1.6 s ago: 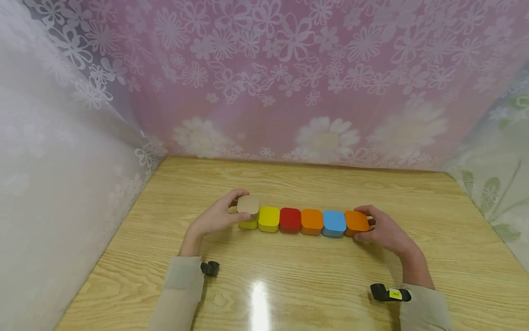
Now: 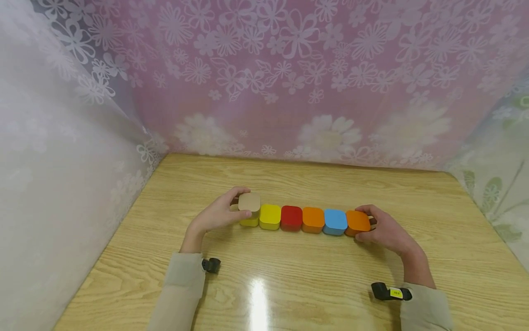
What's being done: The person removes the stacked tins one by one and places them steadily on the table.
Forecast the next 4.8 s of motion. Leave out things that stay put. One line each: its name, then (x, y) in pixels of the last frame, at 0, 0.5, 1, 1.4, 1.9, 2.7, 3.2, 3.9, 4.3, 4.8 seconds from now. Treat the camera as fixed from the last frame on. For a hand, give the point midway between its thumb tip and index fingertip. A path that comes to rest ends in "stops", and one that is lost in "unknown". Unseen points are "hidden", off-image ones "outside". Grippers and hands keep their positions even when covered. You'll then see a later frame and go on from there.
tan rounded square tin: (250, 204) (250, 204) (250, 204) (250, 204) (249, 205) (249, 206) (250, 206) (298, 196) (335, 194) (372, 194)
left hand: (257, 201) (257, 201) (256, 203) (256, 204) (256, 204) (256, 209) stops
right hand: (359, 223) (361, 221) (353, 208) (298, 211) (256, 211) (256, 211) (255, 210) (304, 197) (342, 197) (378, 195)

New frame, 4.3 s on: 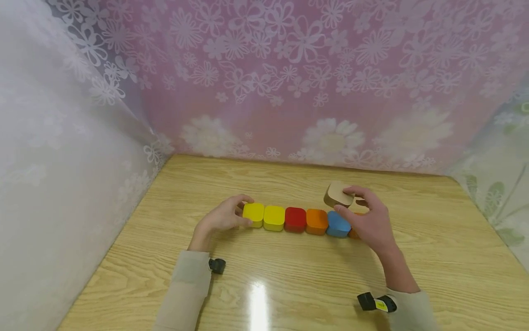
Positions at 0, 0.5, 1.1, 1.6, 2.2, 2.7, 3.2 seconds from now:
tan rounded square tin: (339, 196) (375, 196) (393, 207) (388, 221) (383, 226) stops
right hand: (346, 199) (381, 198) (399, 206) (392, 219) (386, 223) stops

